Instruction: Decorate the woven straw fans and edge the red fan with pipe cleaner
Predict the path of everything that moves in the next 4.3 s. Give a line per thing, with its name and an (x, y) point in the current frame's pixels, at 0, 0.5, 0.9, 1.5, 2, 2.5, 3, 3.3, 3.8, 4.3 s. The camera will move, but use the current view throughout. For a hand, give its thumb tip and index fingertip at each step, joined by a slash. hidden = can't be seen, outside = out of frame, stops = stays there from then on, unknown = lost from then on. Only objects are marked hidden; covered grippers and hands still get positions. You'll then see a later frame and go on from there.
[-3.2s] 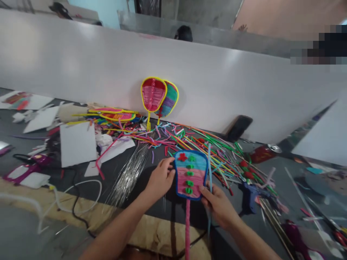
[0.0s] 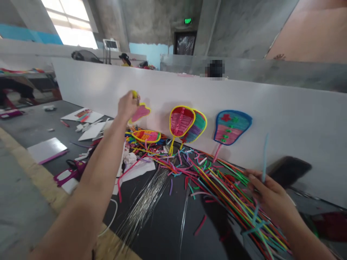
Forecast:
yellow-rimmed red and pink fan with tassel: (140, 113) (206, 151) (234, 193) (230, 222) (216, 213) (213, 210) (237, 244) (223, 218) (223, 229) (221, 233)
light blue pipe cleaner: (263, 181) (250, 203) (282, 220) (276, 221) (267, 214) (265, 212) (261, 204) (268, 212) (260, 209) (253, 208)
left hand: (140, 100)/(142, 97) (168, 131)/(167, 127) (171, 146)/(195, 150) (233, 236)/(232, 221) (216, 222)/(214, 211) (212, 219)/(210, 209) (225, 246)/(223, 232) (215, 227)/(208, 215) (216, 229)/(216, 221) (212, 220)/(216, 222)
right hand: (247, 176)/(246, 174) (244, 186)/(235, 176) (265, 213)/(259, 215) (261, 217)/(254, 219) (253, 213)/(249, 219) (248, 214)/(243, 213) (253, 212)/(241, 201) (257, 211)/(244, 205) (246, 215)/(238, 210) (243, 214)/(235, 211)

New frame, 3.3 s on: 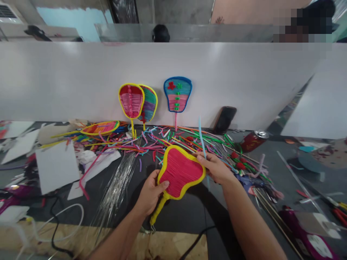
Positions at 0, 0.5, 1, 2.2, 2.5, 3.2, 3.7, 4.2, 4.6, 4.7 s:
yellow-rimmed red and pink fan with tassel: (180, 172) (181, 180) (180, 183) (181, 202) (177, 201) (181, 203) (182, 205) (180, 205) stops
light blue pipe cleaner: (204, 153) (201, 154) (197, 155) (175, 172) (177, 172) (181, 174) (188, 177) (189, 177) (193, 179) (194, 178)
left hand: (171, 181)/(167, 175) (172, 182)/(175, 177) (169, 177)/(175, 177) (170, 173)/(174, 173) (166, 172)/(170, 174) (169, 174)/(177, 173) (182, 176)/(186, 180) (180, 176)/(184, 182) (179, 175)/(182, 180) (179, 176)/(182, 180)
right hand: (197, 156)/(191, 156) (192, 162)/(189, 162) (189, 162)/(188, 163) (181, 174)/(174, 175) (191, 174)/(185, 174) (196, 180)/(190, 177) (195, 180)/(189, 178) (197, 181)/(191, 178) (224, 174)/(216, 168) (219, 177)/(211, 170)

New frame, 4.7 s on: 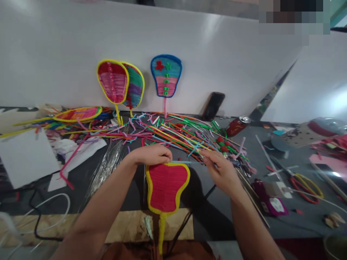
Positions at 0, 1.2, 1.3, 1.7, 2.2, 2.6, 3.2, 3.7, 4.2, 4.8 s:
yellow-rimmed red and pink fan with tassel: (166, 187) (164, 186) (164, 186) (162, 187) (145, 173) (132, 144) (131, 147) (126, 150) (101, 133) (151, 186)
light blue pipe cleaner: (182, 162) (177, 162) (177, 162) (175, 162) (158, 144) (134, 105) (137, 113) (131, 116) (82, 84) (166, 154)
left hand: (167, 161)/(170, 164) (165, 160)/(167, 164) (165, 160)/(167, 164) (162, 160)/(164, 164) (139, 148)/(142, 151) (113, 125)/(117, 125) (115, 130)/(120, 129) (110, 130)/(116, 130) (56, 123)/(68, 117) (145, 157)/(149, 162)
right hand: (204, 159)/(197, 154) (186, 178)/(187, 181) (186, 178)/(187, 181) (185, 182)/(184, 184) (192, 212)/(188, 207) (200, 197)/(189, 194) (213, 206)/(203, 211) (189, 185)/(180, 184) (135, 182)/(126, 174) (189, 145)/(183, 142)

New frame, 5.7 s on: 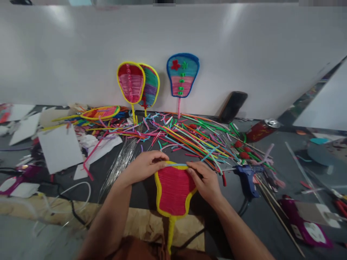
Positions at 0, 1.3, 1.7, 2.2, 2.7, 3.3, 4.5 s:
left hand: (168, 163)/(171, 161) (174, 165)/(179, 165) (173, 166)/(179, 166) (170, 165)/(175, 164) (169, 164)/(173, 164) stops
right hand: (189, 169)/(184, 164) (191, 170)/(184, 164) (197, 166)/(190, 158) (212, 158)/(207, 153) (199, 173)/(194, 174) (191, 174)/(190, 167) (187, 177)/(184, 160)

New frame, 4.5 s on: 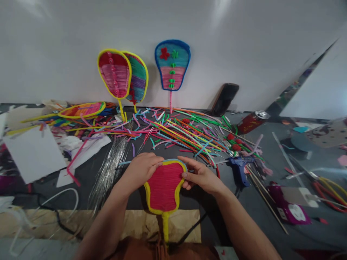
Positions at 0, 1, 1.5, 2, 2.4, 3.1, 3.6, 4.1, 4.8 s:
light blue pipe cleaner: (165, 160) (163, 160) (160, 161) (159, 161) (161, 159) (158, 161) (161, 161) (160, 159) (157, 158)
left hand: (160, 163)/(164, 161) (142, 169)/(148, 162) (142, 182)/(150, 175) (148, 188)/(153, 187) (150, 188)/(156, 185) (147, 194)/(151, 188) (148, 189)/(147, 181) (147, 188)/(148, 189) (139, 179)/(146, 164)

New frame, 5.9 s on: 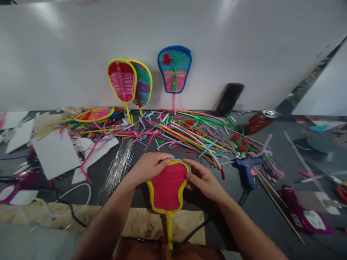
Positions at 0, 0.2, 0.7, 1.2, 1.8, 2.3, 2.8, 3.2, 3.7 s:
light blue pipe cleaner: (173, 160) (174, 159) (172, 159) (172, 159) (172, 160) (172, 160) (172, 162) (177, 162) (181, 164)
left hand: (169, 161)/(175, 159) (168, 162)/(175, 159) (168, 159)/(169, 162) (168, 163)/(172, 160) (169, 165)/(171, 161) (169, 165)/(172, 162) (169, 161)/(168, 168) (169, 163)/(183, 163) (180, 161)/(181, 164)
right hand: (186, 174)/(182, 160) (185, 174)/(182, 160) (185, 174)/(181, 160) (186, 172)/(181, 161) (182, 178)/(180, 163) (181, 180)/(180, 176) (181, 183)/(181, 183) stops

